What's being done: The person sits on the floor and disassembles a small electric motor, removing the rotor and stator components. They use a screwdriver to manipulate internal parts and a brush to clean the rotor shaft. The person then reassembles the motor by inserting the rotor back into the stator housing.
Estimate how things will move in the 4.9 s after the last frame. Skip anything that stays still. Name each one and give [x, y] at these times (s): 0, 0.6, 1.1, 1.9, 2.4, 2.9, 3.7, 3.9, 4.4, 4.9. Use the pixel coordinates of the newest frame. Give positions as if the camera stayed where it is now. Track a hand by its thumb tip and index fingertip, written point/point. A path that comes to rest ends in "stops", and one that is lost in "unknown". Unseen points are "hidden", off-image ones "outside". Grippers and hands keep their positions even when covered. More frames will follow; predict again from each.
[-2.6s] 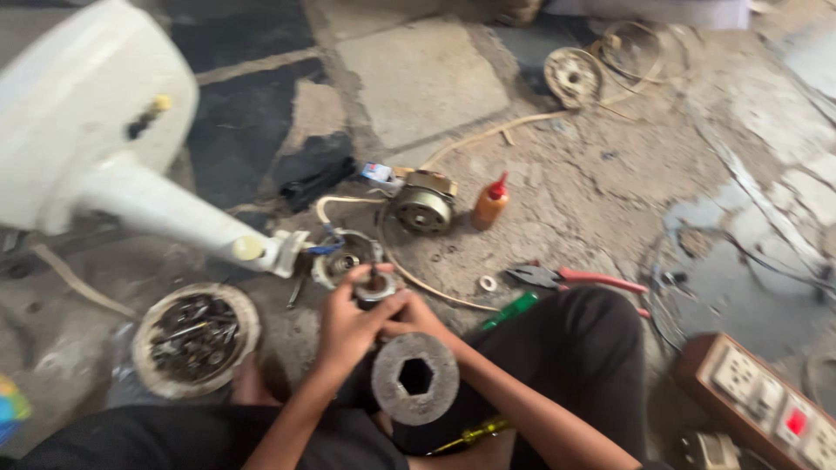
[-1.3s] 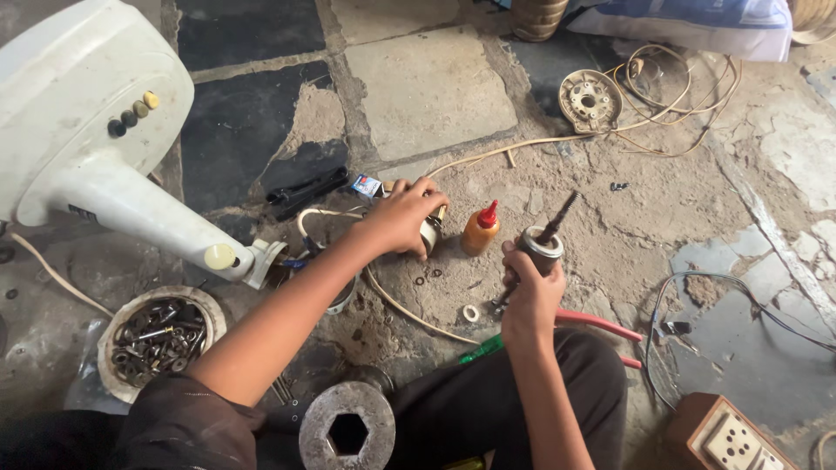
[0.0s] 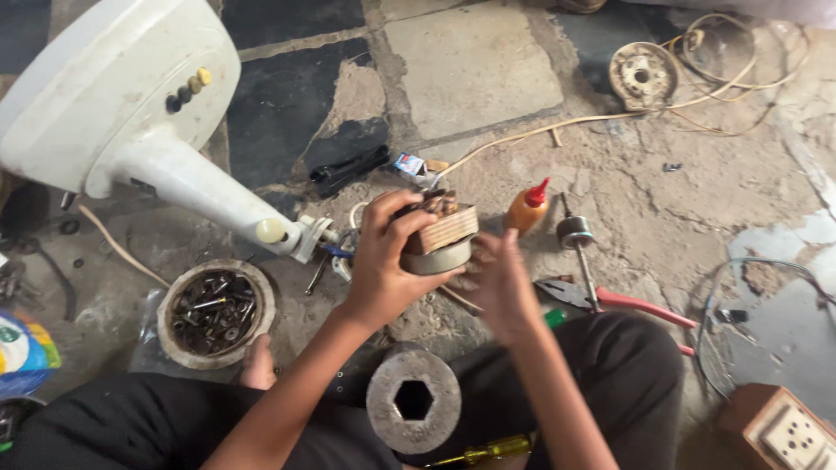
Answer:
square stator with copper windings: [441, 222] [438, 256] [408, 273] [425, 273] [426, 278] [431, 280] [435, 269] [434, 268] [435, 273] [429, 279]
round metal motor end cover: [436, 256] [433, 282] [393, 248] [397, 270] [400, 276] [405, 277] [404, 264] [403, 264] [405, 271] [396, 281]
left hand: [455, 273]/[432, 219] [385, 276]/[386, 259] [357, 253]/[390, 231] [395, 242]/[417, 232] [396, 252]/[416, 237] [402, 254]/[414, 238] [430, 280]/[420, 239] [428, 280]/[420, 241] [422, 280]/[415, 242] [395, 278]/[403, 242]
right hand: [514, 230]/[465, 231] [475, 269]/[450, 224] [442, 295]/[440, 238] [417, 300]/[436, 242] [421, 309]/[442, 245] [431, 310]/[451, 247] [430, 295]/[440, 246] [429, 295]/[440, 245] [435, 298]/[442, 247] [420, 304]/[440, 244]

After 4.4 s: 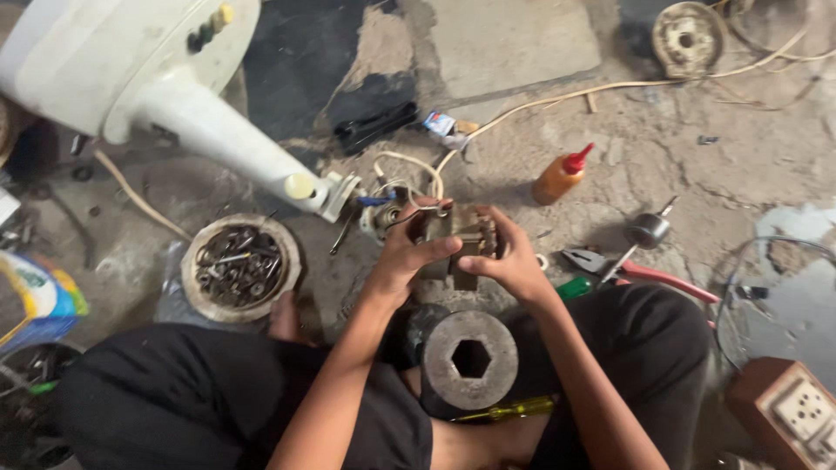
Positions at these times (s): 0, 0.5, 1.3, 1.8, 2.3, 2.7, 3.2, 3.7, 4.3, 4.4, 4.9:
square stator with copper windings: [469, 238] [465, 244] [466, 243] [457, 229] [453, 215] [455, 214] [459, 208] [476, 205] [472, 200] stops
round metal motor end cover: [438, 235] [430, 245] [433, 244] [432, 258] [440, 249] [448, 245] [456, 241] [472, 241] [457, 228] [455, 226] [438, 214]
left hand: [456, 245]/[446, 206] [432, 241]/[436, 205] [446, 229]/[442, 206] [405, 203]/[447, 198] [400, 192]/[445, 188] [412, 202]/[448, 192] [418, 189]/[447, 188] [453, 207]/[459, 218] [455, 222]/[441, 183] [458, 221]/[445, 178] [462, 240]/[442, 176]
right hand: [464, 264]/[470, 213] [451, 269]/[470, 210] [451, 252]/[462, 220] [502, 229]/[484, 211] [494, 225]/[475, 198] [497, 221]/[479, 202] [498, 216]/[481, 216] [514, 212]/[491, 214] [507, 215]/[488, 192] [505, 217]/[488, 193] [500, 221]/[481, 194]

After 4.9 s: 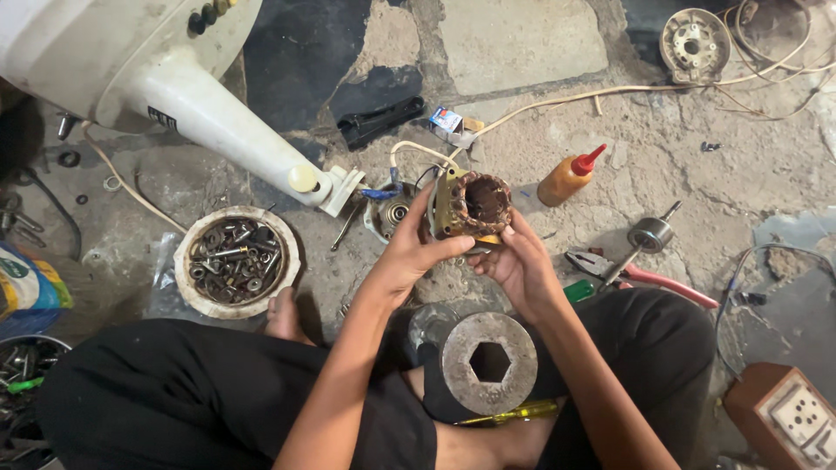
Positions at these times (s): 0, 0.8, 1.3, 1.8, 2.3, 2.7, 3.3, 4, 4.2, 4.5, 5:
metal rotor with shaft: [649, 234] [653, 237] [655, 238] [571, 231] [546, 205] [521, 197] [491, 197] [493, 194] [491, 194] [487, 195] [481, 195]
left hand: [467, 247]/[448, 180] [468, 249]/[440, 199] [482, 257]/[450, 196] [491, 259]/[452, 197] [486, 254]/[447, 194] stops
right hand: [506, 229]/[486, 201] [592, 203]/[579, 214] [639, 214]/[639, 229] [565, 269]/[561, 208] [566, 241]/[566, 193] [537, 236]/[535, 185] [518, 237]/[514, 196] [517, 218]/[525, 201] [520, 218]/[524, 199] [526, 219]/[522, 198] [525, 223]/[519, 201]

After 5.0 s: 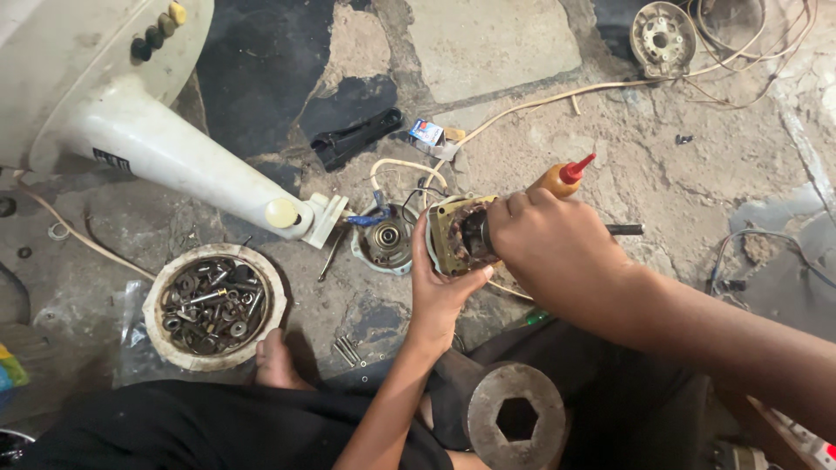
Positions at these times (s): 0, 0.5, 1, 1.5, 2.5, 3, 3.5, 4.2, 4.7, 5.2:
metal rotor with shaft: [490, 231] [479, 234] [479, 236] [457, 243] [379, 299] [375, 302] [381, 308] [424, 299] [395, 279] [435, 249]
right hand: [525, 245]/[517, 223] [516, 244]/[520, 221] [505, 260]/[515, 231] [519, 260]/[505, 225] [504, 249]/[492, 207] [503, 258]/[476, 220] [499, 259]/[499, 211] [519, 243]/[497, 205] [498, 239]/[496, 221] [683, 223]/[646, 235]

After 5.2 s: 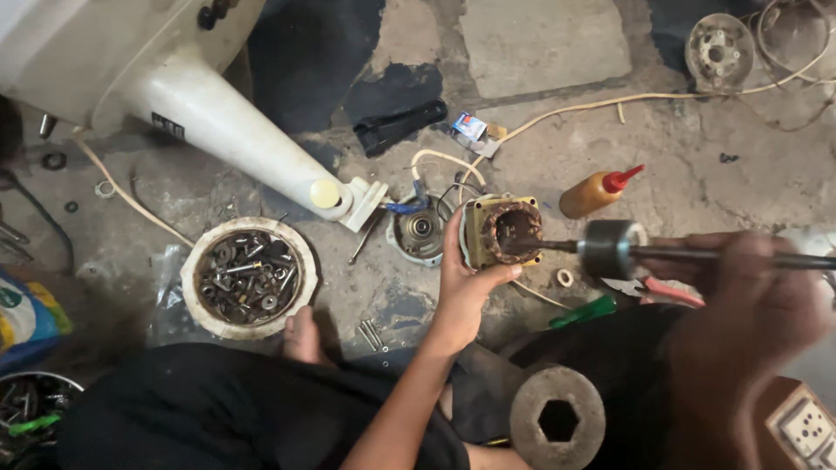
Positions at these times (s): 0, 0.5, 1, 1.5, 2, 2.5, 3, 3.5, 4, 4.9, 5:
metal rotor with shaft: [610, 248] [676, 233] [670, 235] [600, 236] [595, 231] stops
square stator with copper windings: [507, 232] [503, 234] [502, 234] [504, 235] [501, 237] [520, 241] [512, 254] [518, 250] [531, 244] [547, 243] [551, 237]
round metal motor end cover: [473, 235] [467, 237] [472, 233] [471, 232] [466, 234] [479, 238] [465, 275] [470, 274] [476, 274] [470, 267] [470, 267]
left hand: [516, 273]/[468, 206] [505, 280]/[467, 208] [500, 278]/[468, 206] [503, 278]/[470, 208] [503, 279]/[467, 207] [493, 256]/[486, 214] [450, 238]/[480, 237] [447, 231]/[470, 230] [456, 232]/[473, 239] [438, 230]/[459, 234] [438, 230]/[459, 235]
right hand: [749, 245]/[702, 253] [783, 260]/[731, 271] [764, 241]/[719, 246] [655, 231]/[629, 238] [645, 245]/[633, 243] [507, 283]/[519, 195] [496, 296]/[507, 222] [504, 290]/[504, 218] [556, 232]/[515, 201] [587, 229]/[532, 204] [589, 221]/[534, 200]

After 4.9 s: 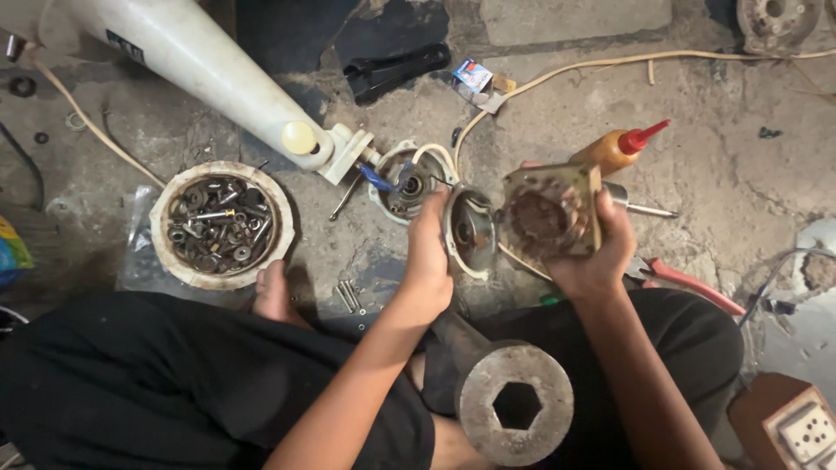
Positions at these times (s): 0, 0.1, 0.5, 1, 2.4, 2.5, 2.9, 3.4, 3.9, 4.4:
square stator with copper windings: [551, 210] [557, 204] [547, 184] [531, 155] [491, 155] stops
left hand: [439, 191]/[463, 197] [439, 192]/[462, 198] [435, 200]/[457, 204] [429, 202]/[465, 200] [425, 194]/[460, 184] stops
right hand: [602, 197]/[544, 167] [606, 189]/[548, 163] [592, 170]/[557, 154] [558, 109]/[521, 132] [556, 132]/[560, 122] [530, 187]/[530, 171] [468, 239]/[459, 225] [466, 239]/[457, 224] [544, 236]/[545, 219] [575, 235]/[574, 210]

